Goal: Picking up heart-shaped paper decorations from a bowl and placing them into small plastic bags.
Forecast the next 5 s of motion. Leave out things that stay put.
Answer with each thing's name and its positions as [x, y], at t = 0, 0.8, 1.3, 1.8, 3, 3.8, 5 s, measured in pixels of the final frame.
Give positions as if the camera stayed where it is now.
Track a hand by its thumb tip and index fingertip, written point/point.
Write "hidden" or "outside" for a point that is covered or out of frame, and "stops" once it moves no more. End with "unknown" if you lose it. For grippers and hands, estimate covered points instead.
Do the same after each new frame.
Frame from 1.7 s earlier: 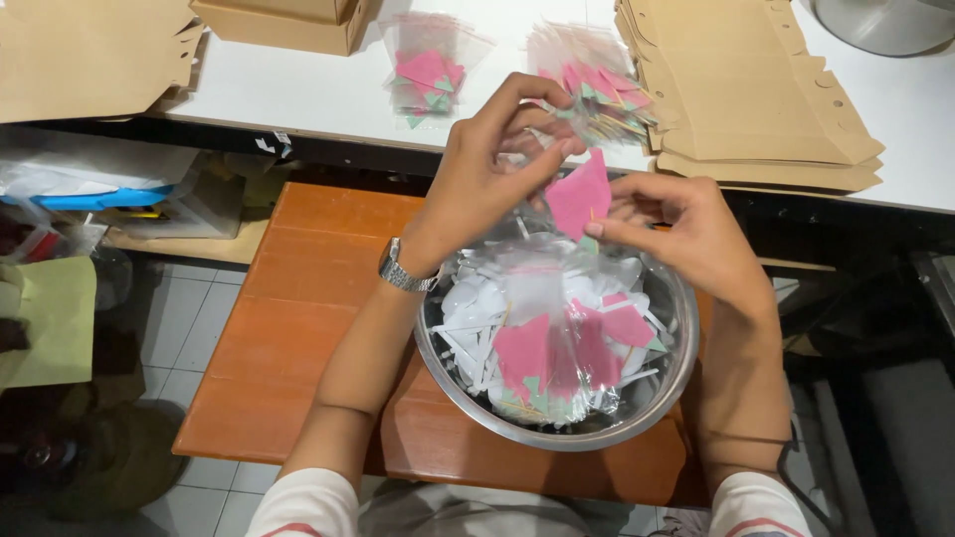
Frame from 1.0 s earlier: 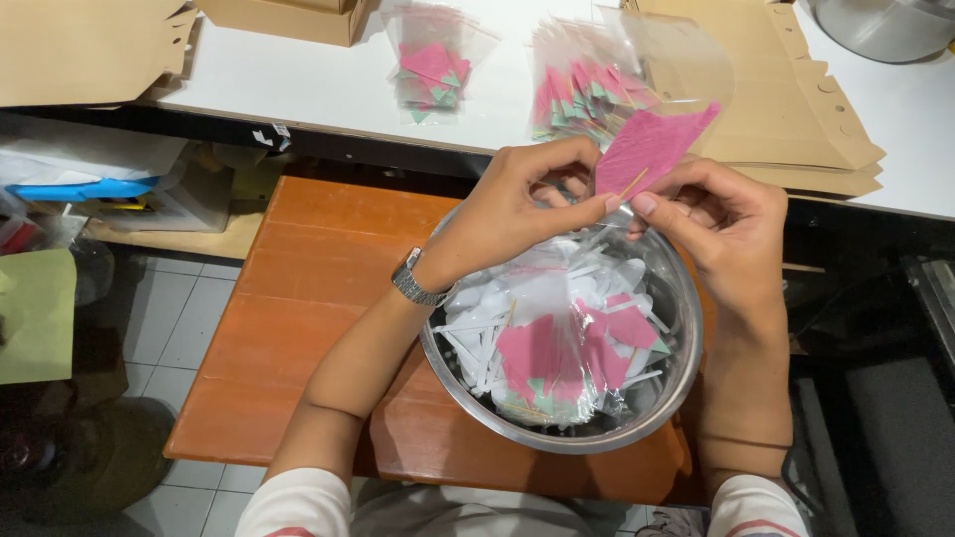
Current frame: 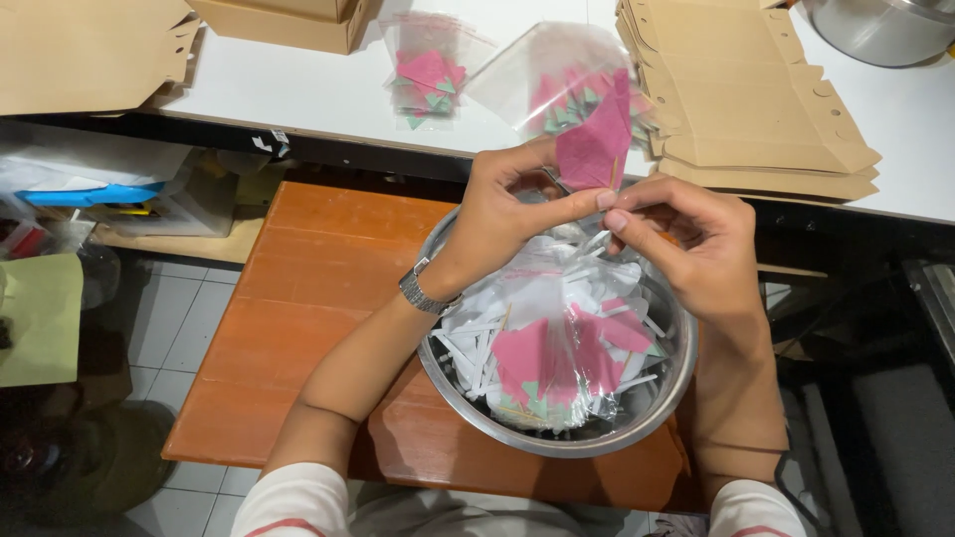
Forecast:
clear bag with pink paper heart: [585, 127] [594, 134] [625, 125] [587, 143] [583, 137] [612, 48] [605, 89]
clear bag with pink paper heart: [531, 343] [531, 343] [531, 343] [531, 343] [531, 343] [531, 343] [603, 262]
left hand: [613, 201]/[607, 171] [599, 176]/[595, 156] [582, 153]/[571, 101] [587, 160]/[606, 139] [579, 150]/[584, 135] [604, 53]/outside [587, 227]/[578, 197]
right hand: [611, 217]/[611, 213] [600, 226]/[610, 224] [625, 191]/[651, 193] [601, 208]/[619, 183] [595, 206]/[614, 171] [706, 174]/[733, 122] [598, 268]/[601, 212]

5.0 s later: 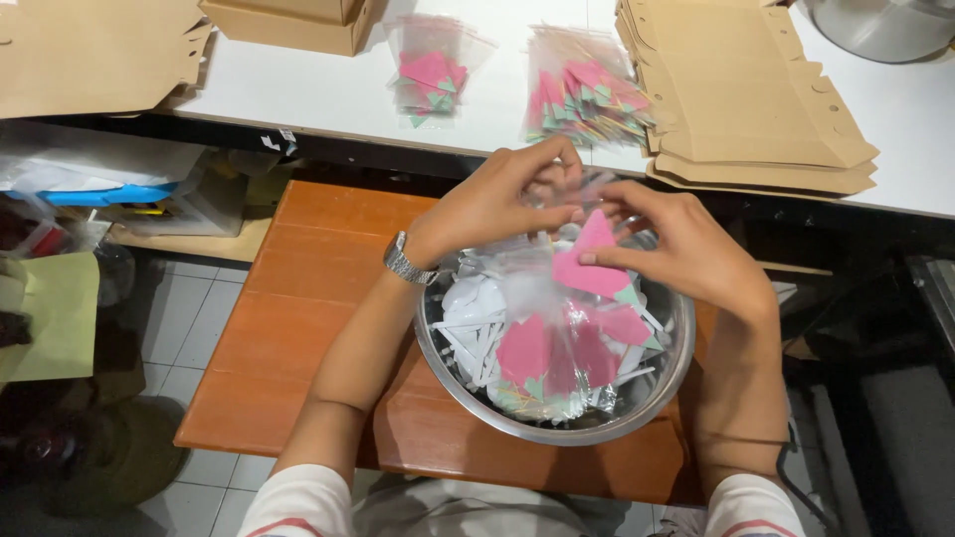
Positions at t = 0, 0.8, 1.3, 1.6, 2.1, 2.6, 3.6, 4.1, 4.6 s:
clear bag with pink paper heart: [591, 251] [591, 169] [612, 163] [604, 160] [600, 158] [597, 161] [555, 156] [569, 171] [587, 157]
left hand: [576, 217]/[566, 187] [575, 166]/[582, 160] [583, 220]/[582, 203] [588, 210]/[592, 189] [585, 194]/[576, 184] [585, 174]/[583, 152] [578, 163]/[588, 143] [579, 195]/[575, 178] [572, 211]/[570, 187]
right hand: [588, 257]/[591, 203] [582, 208]/[590, 193] [590, 196]/[604, 187] [607, 192]/[617, 184] [599, 191]/[610, 187] [583, 195]/[592, 191] [592, 177]/[610, 153] [618, 172]/[622, 172] [646, 158]/[649, 161]

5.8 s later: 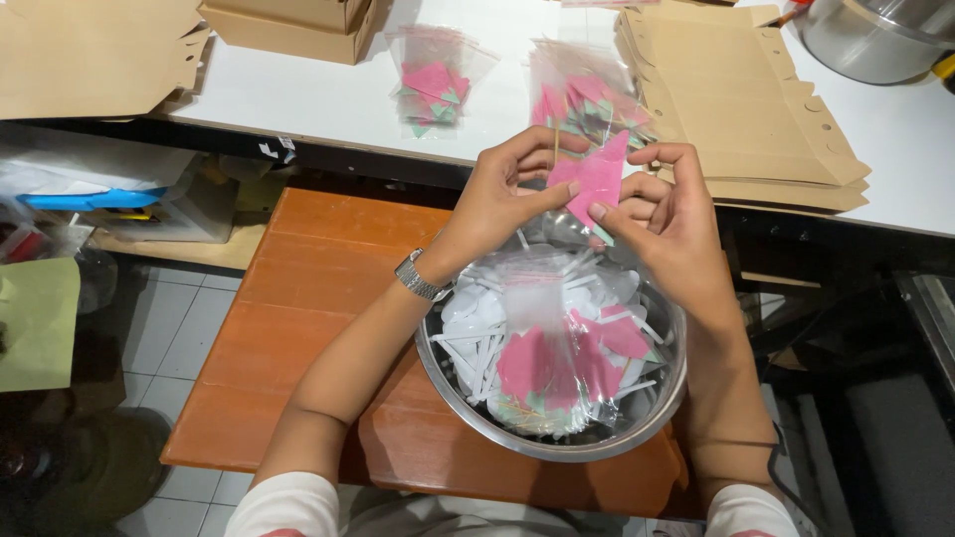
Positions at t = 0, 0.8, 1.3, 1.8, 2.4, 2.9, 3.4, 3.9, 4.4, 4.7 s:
clear bag with pink paper heart: [592, 167] [616, 93] [603, 101] hidden hidden hidden hidden hidden hidden hidden
clear bag with pink paper heart: [533, 351] [533, 351] [525, 344] [578, 261] [649, 174] [670, 178] [670, 181] [618, 210] [562, 239] [598, 173]
left hand: [580, 182]/[586, 138] [598, 86]/[602, 69] [513, 292]/[518, 271] [573, 213]/[571, 190] [596, 238]/[605, 223] [600, 213]/[589, 214] [605, 219]/[599, 215] [608, 217]/[619, 181] [573, 161]/[568, 135] [587, 202]/[574, 161]
right hand: [598, 210]/[635, 163] [697, 182]/[721, 141] [685, 189]/[684, 176] [605, 267]/[608, 197] [645, 197]/[661, 166] [651, 200]/[659, 187] [647, 204]/[657, 188] [587, 269]/[588, 259] [583, 285]/[597, 288] [598, 215]/[598, 197]

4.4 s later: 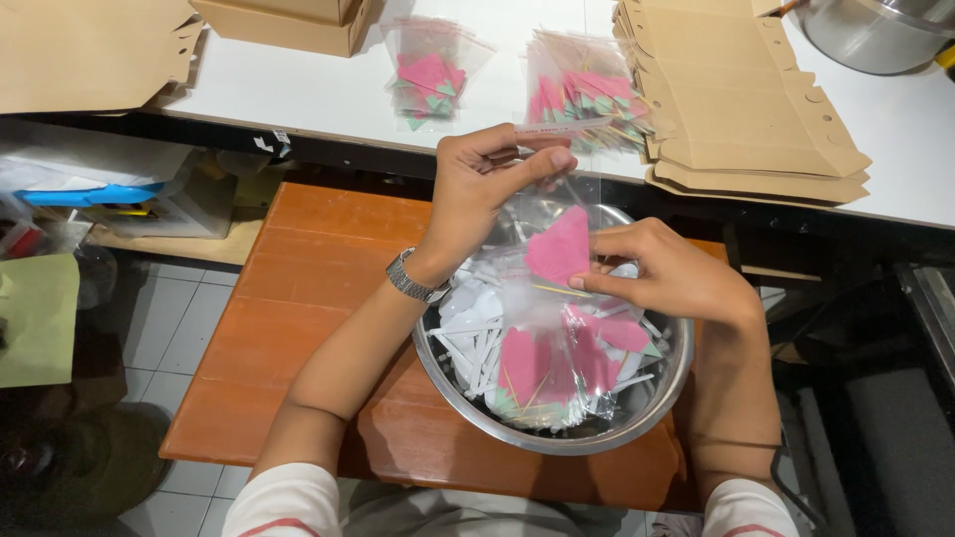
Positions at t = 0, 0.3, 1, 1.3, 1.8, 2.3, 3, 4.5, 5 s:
clear bag with pink paper heart: [557, 231] [593, 164] [547, 186] [547, 188] [608, 67] [604, 87] [604, 87] hidden hidden
clear bag with pink paper heart: [530, 349] [530, 349] [530, 349] [530, 349] [530, 349] [530, 349] [554, 287] [575, 169] [590, 160]
left hand: [569, 153]/[563, 126] [584, 194]/[571, 153] [524, 111]/[555, 105] [535, 122]/[549, 117] [587, 32]/outside [583, 142]/[557, 147] [564, 248]/[554, 226] [564, 186]/[567, 178] [580, 222]/[584, 193]
right hand: [580, 279]/[594, 281] [595, 207]/[595, 190] [572, 235]/[577, 236] [569, 238]/[575, 246] [647, 241]/[624, 219] [681, 232]/[668, 224] [618, 253]/[615, 226] [602, 229]/[595, 234] [611, 218]/[607, 230]

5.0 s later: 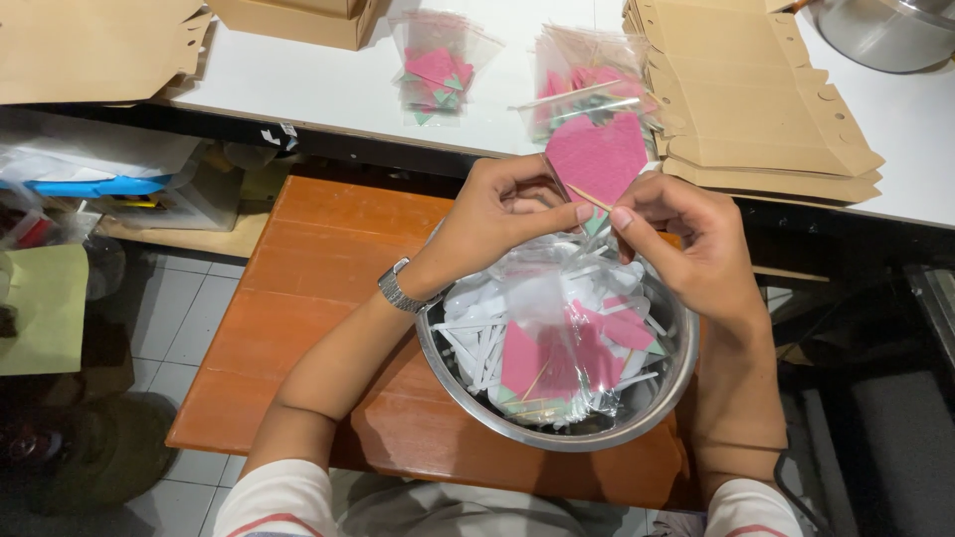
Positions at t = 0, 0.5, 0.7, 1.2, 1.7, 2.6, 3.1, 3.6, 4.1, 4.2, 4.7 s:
clear bag with pink paper heart: [595, 155] [610, 181] [619, 185] [587, 184] [541, 196] [595, 70] [621, 80] [621, 80] hidden hidden hidden
clear bag with pink paper heart: [534, 343] [534, 343] [534, 343] [534, 343] [534, 343] [534, 343] [534, 343] [537, 307] [582, 318] [585, 319] [625, 270]
left hand: [585, 218]/[589, 188] [586, 234]/[592, 213] [591, 254]/[592, 241] [586, 222]/[597, 144] [508, 107]/[534, 106] [591, 42]/[593, 18] [594, 118]/[576, 126] [541, 249]/[536, 244] [561, 272]/[580, 211] [550, 280]/[571, 224] [552, 280]/[541, 249]
right hand: [616, 214]/[611, 226] [611, 205]/[612, 204] [624, 182]/[630, 204] [566, 243]/[554, 204] [578, 249]/[572, 235] [603, 287]/[610, 299] [664, 261]/[658, 264] [642, 256]/[639, 262] [590, 275]/[602, 271] [594, 267]/[604, 276] [597, 255]/[602, 239]

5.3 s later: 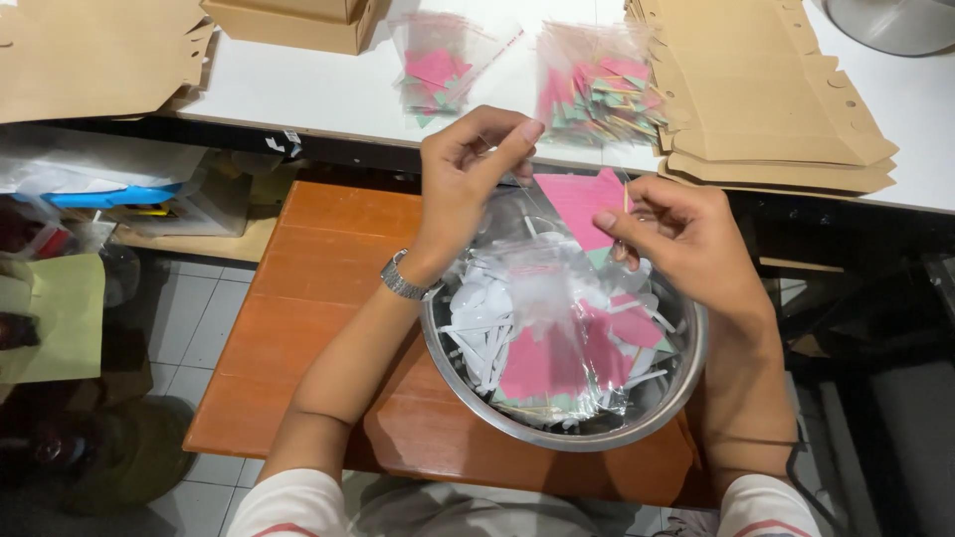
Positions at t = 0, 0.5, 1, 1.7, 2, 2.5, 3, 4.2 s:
clear bag with pink paper heart: [576, 197] [559, 175] [547, 180] [586, 164] [573, 174] [554, 195] [543, 207] [632, 24]
left hand: [541, 136]/[541, 124] [588, 185]/[585, 176] [600, 216]/[584, 197] [595, 197]/[593, 201] [585, 183]/[584, 168] [570, 159]/[576, 140] [545, 133]/[551, 123] [602, 51]/[598, 1]
right hand: [607, 217]/[608, 215] [604, 215]/[602, 217] [602, 222]/[599, 229] [596, 209]/[628, 169] [589, 219]/[598, 240] [579, 249]/[594, 258] [581, 258]/[604, 277] [653, 211]/[661, 220]

